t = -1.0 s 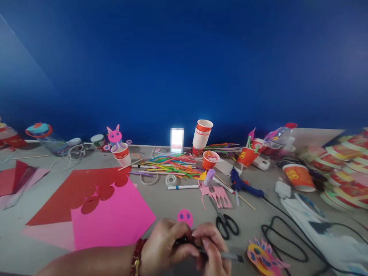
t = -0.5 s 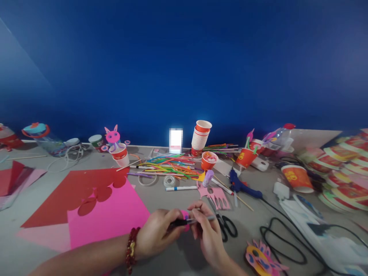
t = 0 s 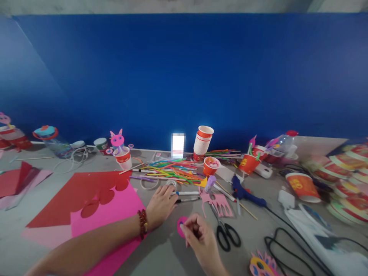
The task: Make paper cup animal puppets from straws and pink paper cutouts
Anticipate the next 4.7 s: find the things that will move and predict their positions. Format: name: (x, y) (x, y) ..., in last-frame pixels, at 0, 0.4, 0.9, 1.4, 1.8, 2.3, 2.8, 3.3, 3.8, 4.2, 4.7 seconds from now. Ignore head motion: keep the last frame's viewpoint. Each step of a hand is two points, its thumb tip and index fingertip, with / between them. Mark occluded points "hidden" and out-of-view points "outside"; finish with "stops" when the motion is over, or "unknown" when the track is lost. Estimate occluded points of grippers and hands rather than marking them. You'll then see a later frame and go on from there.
white marker with black tip: hidden hidden (145, 165) (201, 226) outside (207, 219) (201, 222) stops
left hand: (176, 203)/(177, 198) (142, 169)/(144, 170) (135, 165)/(138, 166) (178, 223)/(182, 220) outside (176, 249)/(177, 250) stops
right hand: (183, 223)/(186, 230) (178, 226)/(179, 233) (179, 225)/(180, 230) (189, 223)/(186, 222) (217, 255)/outside (191, 219)/(192, 222) (190, 220)/(191, 227) stops

